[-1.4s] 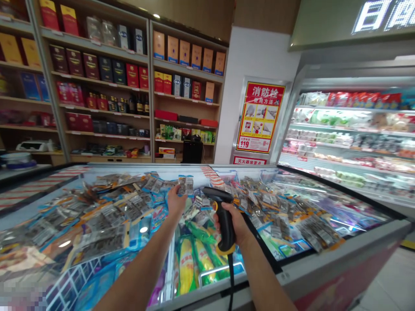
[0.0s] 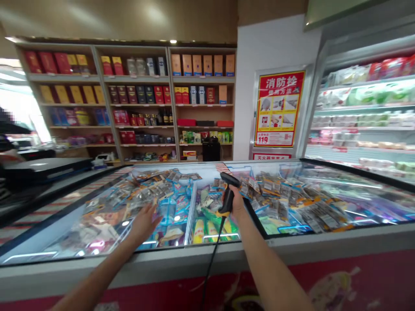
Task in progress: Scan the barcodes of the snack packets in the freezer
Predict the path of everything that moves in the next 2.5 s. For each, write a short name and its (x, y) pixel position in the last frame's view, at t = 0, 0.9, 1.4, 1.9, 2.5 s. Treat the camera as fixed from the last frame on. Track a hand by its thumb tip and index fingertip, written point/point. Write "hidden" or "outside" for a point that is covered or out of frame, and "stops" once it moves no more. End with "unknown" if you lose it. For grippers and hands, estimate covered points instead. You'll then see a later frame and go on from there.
black and yellow barcode scanner: (229, 190) (210, 185) (201, 178) (193, 193) (195, 193)
clear snack packet: hidden (142, 199) (156, 184) (174, 181) (176, 183)
left hand: (160, 215)/(158, 205) (142, 217)/(141, 207) (153, 190)/(155, 187) (172, 186)/(173, 183) (173, 188)/(174, 183)
right hand: (229, 185)/(227, 190) (208, 182)/(208, 182) (197, 179)/(199, 176) (189, 186)/(189, 191) (193, 184)/(190, 189)

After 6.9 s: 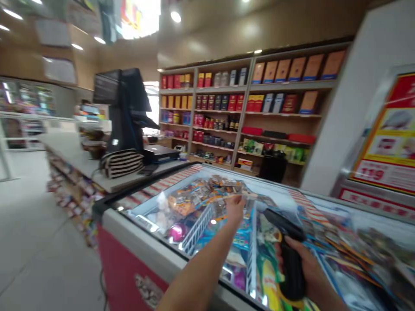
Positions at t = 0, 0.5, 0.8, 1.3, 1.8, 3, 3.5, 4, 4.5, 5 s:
black and yellow barcode scanner: (290, 253) (293, 253) (315, 244) (372, 254) (322, 249) (236, 198) (259, 204) (253, 212) (260, 217) (262, 219)
clear snack packet: (247, 202) (259, 204) (267, 208) (302, 221) hidden hidden hidden hidden hidden hidden
orange-edged snack packet: hidden hidden hidden hidden hidden (261, 207) (307, 217) (311, 217) (314, 217) (306, 215)
left hand: (245, 198)/(245, 195) (255, 207)/(251, 200) (262, 211)/(259, 202) (313, 237)/(303, 223) (243, 202)/(242, 195) (240, 195)/(240, 202) (259, 200)/(262, 209) (259, 209)/(257, 217) (267, 217)/(263, 225) (271, 219)/(268, 226)
right hand: (285, 240)/(279, 244) (285, 234)/(279, 243) (313, 230)/(305, 234) (374, 245)/(365, 244) (324, 237)/(315, 238) (258, 209)/(261, 208) (311, 220)/(313, 219) unknown

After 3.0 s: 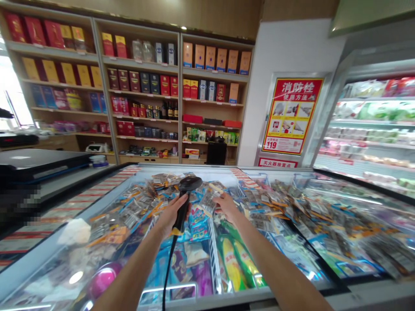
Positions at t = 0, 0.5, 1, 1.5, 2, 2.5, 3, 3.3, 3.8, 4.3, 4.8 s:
black and yellow barcode scanner: (184, 200) (210, 199) (206, 210) (213, 214) (215, 214) (215, 216) (195, 207) (194, 205) (189, 203) (200, 208) (201, 209)
orange-edged snack packet: (213, 198) (248, 191) (250, 190) (253, 189) (248, 190) (245, 190) (277, 190) hidden hidden hidden hidden
blue-edged snack packet: hidden hidden hidden hidden hidden hidden hidden hidden (221, 188) (235, 192) (235, 192)
left hand: (188, 196)/(190, 203) (209, 195)/(213, 203) (211, 204)/(210, 213) (220, 210)/(217, 220) (224, 211)/(222, 218) (220, 208)/(223, 214) (203, 197)/(200, 207) (201, 196)/(199, 206) (197, 195)/(195, 206) (207, 202)/(204, 213) (208, 202)/(207, 212)
right hand: (210, 200)/(213, 198) (251, 193)/(252, 191) unknown

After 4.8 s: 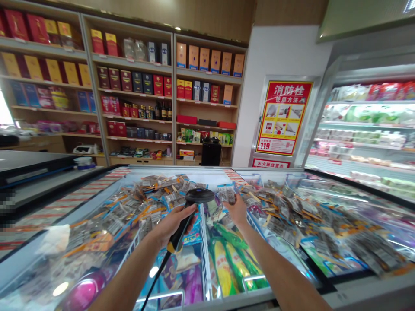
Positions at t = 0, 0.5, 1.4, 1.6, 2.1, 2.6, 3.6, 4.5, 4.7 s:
black and yellow barcode scanner: (189, 213) (166, 208) (139, 219) (146, 215) (164, 222) (164, 223) (147, 215) (155, 222) (160, 222)
blue-edged snack packet: (227, 194) (268, 189) hidden hidden hidden hidden hidden hidden hidden
blue-edged snack packet: hidden hidden (193, 190) (202, 191) (214, 200) (213, 200) (250, 194) hidden hidden
blue-edged snack packet: hidden hidden hidden hidden (199, 188) (199, 188) (199, 188) (215, 199) (220, 199)
left hand: (196, 205)/(196, 215) (176, 197)/(174, 211) (150, 206)/(149, 221) (155, 207)/(154, 220) (171, 216)/(170, 230) (172, 216)/(170, 232) (155, 205)/(156, 218) (163, 212)/(164, 223) (168, 214)/(169, 225)
right hand: (225, 202)/(230, 196) (255, 193)/(261, 185) (196, 190)/(189, 187) (206, 195)/(201, 189) (215, 202)/(218, 201) (215, 203)/(217, 200) (244, 202)/(245, 196) (215, 199)/(217, 202) (220, 198)/(228, 200)

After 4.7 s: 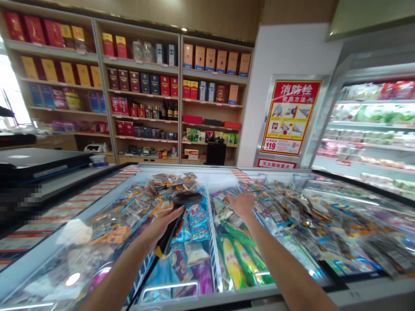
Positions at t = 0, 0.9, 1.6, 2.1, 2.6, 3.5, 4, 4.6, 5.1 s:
black and yellow barcode scanner: (176, 216) (179, 219) (182, 218) (160, 211) (162, 213) (166, 217) (168, 219) (178, 214) (180, 215)
blue-edged snack packet: (230, 197) (230, 196) (228, 195) (275, 190) hidden hidden hidden hidden hidden
blue-edged snack packet: hidden hidden hidden (191, 200) (189, 198) (220, 197) stops
left hand: (184, 209)/(184, 220) (187, 210)/(188, 219) (187, 211)/(186, 223) (169, 202)/(168, 214) unknown
right hand: (229, 197)/(237, 198) (233, 197)/(232, 194) (232, 198)/(231, 194) (265, 192)/(268, 184) (193, 196)/(202, 198) (223, 197)/(222, 191) stops

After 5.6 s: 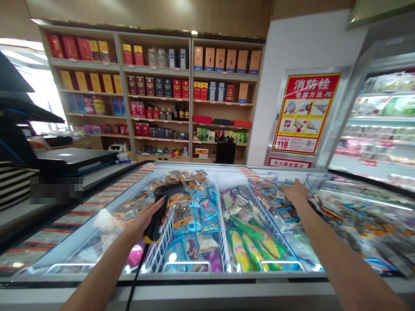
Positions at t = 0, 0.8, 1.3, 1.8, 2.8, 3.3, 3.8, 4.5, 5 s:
black and yellow barcode scanner: (160, 207) (130, 206) (143, 207) (155, 209) (205, 199) (197, 201) (201, 203) (208, 206) (212, 207)
pile of snack packets: (163, 197) (171, 193) (189, 198) (192, 200) (196, 202) stops
clear snack packet: hidden hidden hidden hidden (235, 192) (240, 192) (246, 193) (248, 191) (261, 186)
left hand: (166, 201)/(166, 211) (132, 197)/(141, 200) (147, 196)/(155, 198) (159, 200)/(161, 208) (207, 191)/(208, 201) (200, 193)/(201, 203) (205, 196)/(206, 205) (213, 200)/(213, 210) (217, 201)/(216, 213)
right hand: (282, 183)/(282, 180) (148, 209)/(152, 200) (185, 164)/(188, 168) (191, 180)/(195, 177) (232, 188)/(240, 189) unknown

